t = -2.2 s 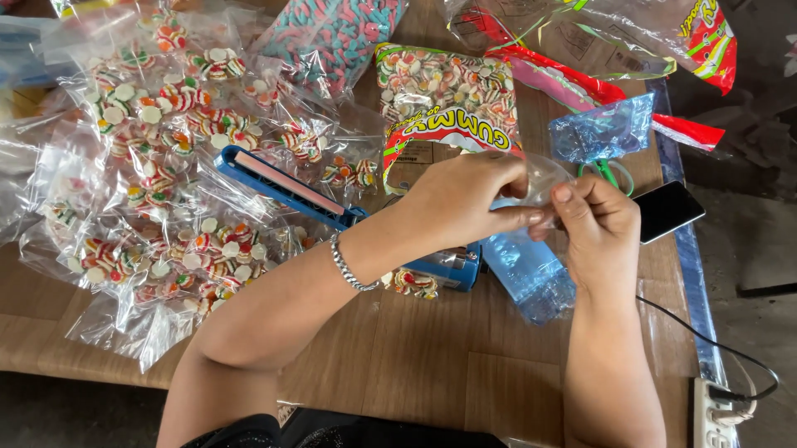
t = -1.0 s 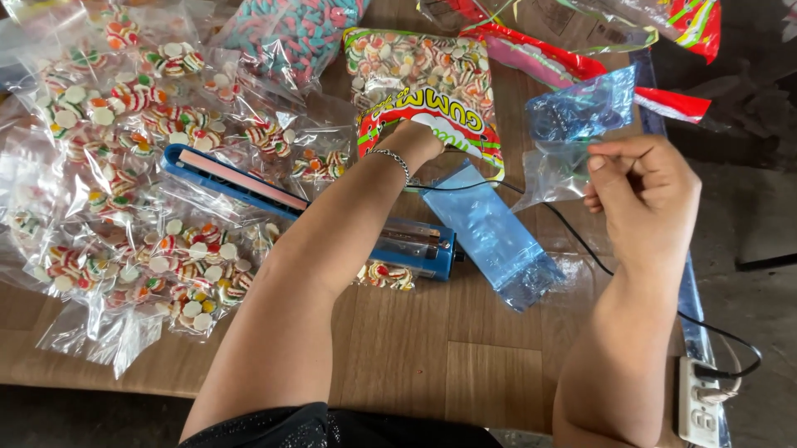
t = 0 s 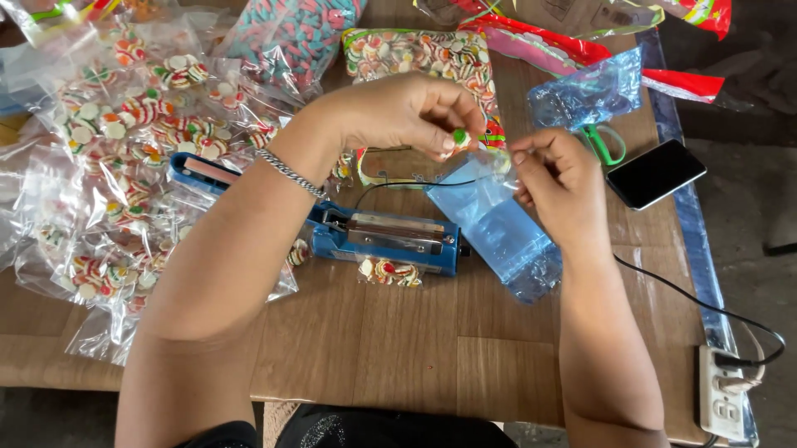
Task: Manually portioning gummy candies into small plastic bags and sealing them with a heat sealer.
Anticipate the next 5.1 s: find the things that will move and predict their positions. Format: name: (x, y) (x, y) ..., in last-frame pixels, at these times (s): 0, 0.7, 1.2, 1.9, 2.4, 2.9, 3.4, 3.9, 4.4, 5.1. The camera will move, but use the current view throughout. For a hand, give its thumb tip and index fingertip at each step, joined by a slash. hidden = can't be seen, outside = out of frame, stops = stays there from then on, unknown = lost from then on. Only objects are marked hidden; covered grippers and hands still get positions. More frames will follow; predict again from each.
small clear plastic candy bag: (496, 174) (485, 190) (500, 180) (531, 170) (509, 176) (489, 187) (496, 195) (503, 185) (534, 172) (574, 168)
pinch of striped gummy candies: (458, 139) (488, 159) (499, 184) hidden hidden hidden hidden hidden hidden hidden
pinch of striped gummy candies: hidden hidden hidden hidden (446, 165) (503, 150) (498, 179) hidden hidden hidden
left hand: (455, 149)/(480, 133) (485, 170)/(496, 161) (507, 146)/(504, 143) (433, 153)/(426, 155) (452, 149)/(464, 151) (493, 162)/(515, 148) (489, 177)/(499, 176) (523, 162)/(517, 147) (442, 174)/(449, 166) (465, 169)/(474, 160)
right hand: (519, 156)/(514, 150) (508, 155)/(499, 151) (535, 139)/(525, 139) (563, 138)/(560, 135) (532, 142)/(530, 137) (513, 147)/(512, 146) (522, 147)/(514, 147) (537, 139)/(531, 141) (579, 129)/(573, 124) (636, 114)/(628, 121)

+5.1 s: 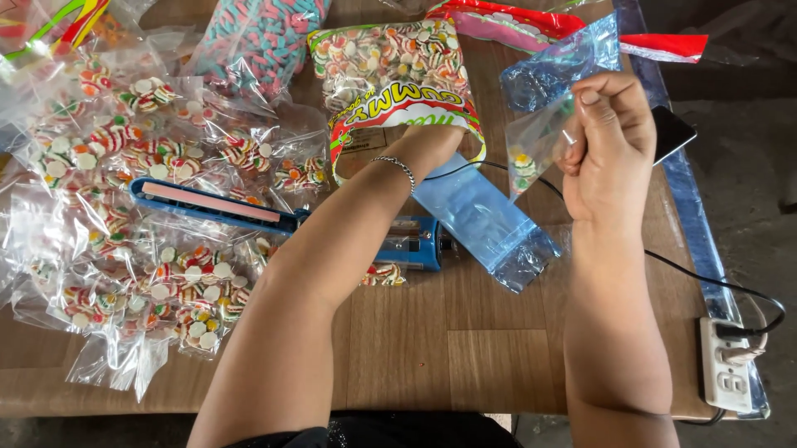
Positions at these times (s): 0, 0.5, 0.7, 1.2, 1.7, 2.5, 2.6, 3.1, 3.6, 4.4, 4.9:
small clear plastic candy bag: (533, 149) (467, 169) (448, 188) (461, 180) (463, 183) (468, 176) (468, 175) (458, 192) (461, 200) (509, 169) (525, 167)
pinch of striped gummy candies: hidden hidden hidden hidden hidden (409, 153) (420, 164) (438, 161) hidden hidden hidden
left hand: (444, 160)/(453, 149) (431, 152)/(436, 152) (469, 144)/(466, 127) (442, 135)/(434, 144) (375, 164)/(371, 155) (405, 157)/(423, 152) (412, 167)/(433, 160) (435, 170)/(445, 159) (429, 177)/(463, 170) (412, 168)/(422, 173) (437, 146)/(445, 145)
right hand: (588, 86)/(581, 95) (501, 119)/(496, 122) (482, 129)/(476, 136) (492, 125)/(487, 130) (488, 132)/(482, 126) (495, 124)/(490, 121) (498, 124)/(492, 120) (479, 136)/(476, 138) (483, 135)/(477, 139) (544, 107)/(538, 113) (571, 100)/(566, 107)

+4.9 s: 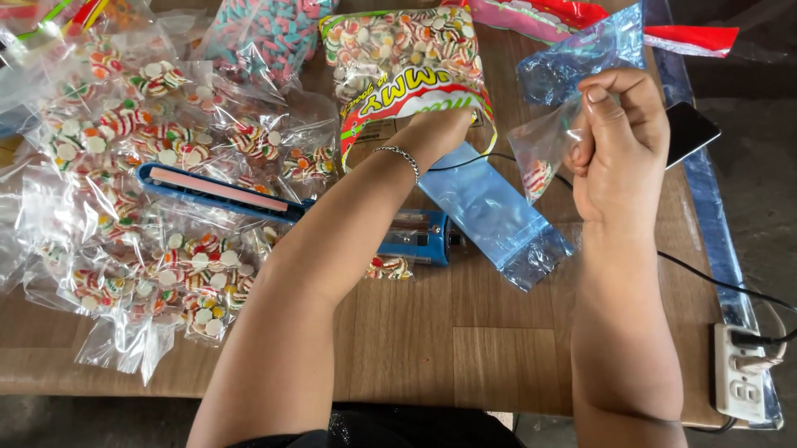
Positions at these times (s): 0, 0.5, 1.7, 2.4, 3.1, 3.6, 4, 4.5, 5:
small clear plastic candy bag: (542, 154) (525, 153) (479, 185) (418, 221) (350, 262) (353, 269) (362, 271) (364, 267) (401, 231)
left hand: (448, 134)/(456, 133) (445, 147)/(453, 144) (506, 154)/(492, 133) (388, 176)/(394, 186) (279, 226)/(289, 230) (289, 223)/(300, 234) (316, 225)/(320, 233) (289, 238)/(309, 268) (361, 275)/(363, 211)
right hand: (593, 83)/(588, 91) (564, 91)/(560, 98) (514, 113)/(504, 122) (444, 267)/(406, 192) (373, 286)/(350, 253) (374, 307)/(348, 260) (381, 301)/(361, 266) (387, 298)/(377, 267) (404, 270)/(411, 256)

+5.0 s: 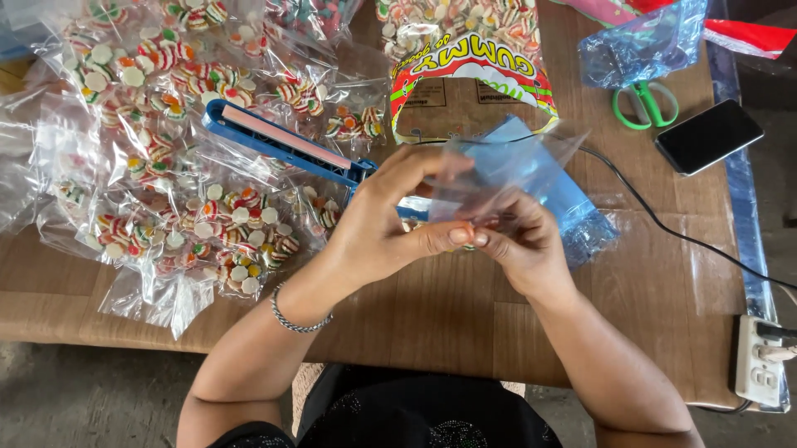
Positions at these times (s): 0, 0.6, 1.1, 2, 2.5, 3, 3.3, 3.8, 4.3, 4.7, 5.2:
small clear plastic candy bag: (492, 193) (495, 227) (585, 162) (592, 159) (594, 158) (576, 162) (569, 158) (558, 172) (452, 269) (438, 249) (439, 216)
small clear plastic candy bag: hidden hidden (431, 228) (437, 227) (433, 238) (413, 299) (235, 229) hidden hidden hidden hidden
left hand: (468, 232)/(470, 166) (445, 221)/(456, 198) (412, 267)/(399, 239) (427, 226)/(449, 234) (435, 281)/(440, 250) (370, 336)/(386, 321) (208, 263)/(216, 267) (147, 149)/(161, 123) (433, 259)/(433, 255) (424, 214)/(411, 221) (415, 149)/(409, 165)
right hand: (474, 235)/(482, 222) (547, 217)/(534, 214) (649, 163)/(642, 165) (651, 153)/(646, 155) (660, 152)/(655, 156) (648, 152)/(652, 154) (645, 144)/(641, 145) (622, 172)/(623, 176) (494, 276)/(492, 264) (495, 229)/(488, 229) (476, 165)/(487, 170)

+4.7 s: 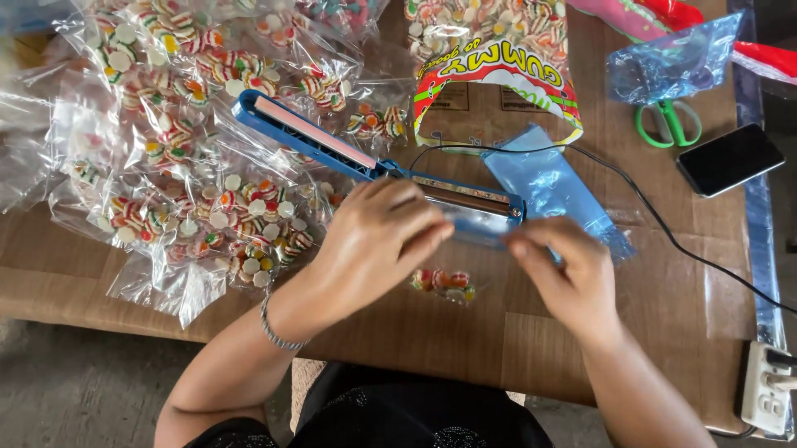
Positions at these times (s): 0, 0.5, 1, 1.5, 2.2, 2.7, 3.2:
small clear plastic candy bag: (458, 259) (456, 224) (457, 229) (451, 228) (452, 226) (450, 238) (453, 228)
blue heat sealer: (386, 172) (386, 172) (386, 172) (398, 187) (402, 191) (491, 227) (408, 192)
left hand: (449, 223)/(435, 229) (438, 155)/(431, 171) (440, 172)/(447, 180) (254, 151)/(284, 134) (349, 83)/(390, 93) (543, 169)/(522, 167) (361, 75)/(394, 111)
right hand: (516, 242)/(508, 241) (497, 175)/(507, 180) (488, 184)/(463, 173) (498, 179)/(459, 182) (495, 177)/(457, 184) (489, 178)/(472, 192) (462, 183)/(470, 199)

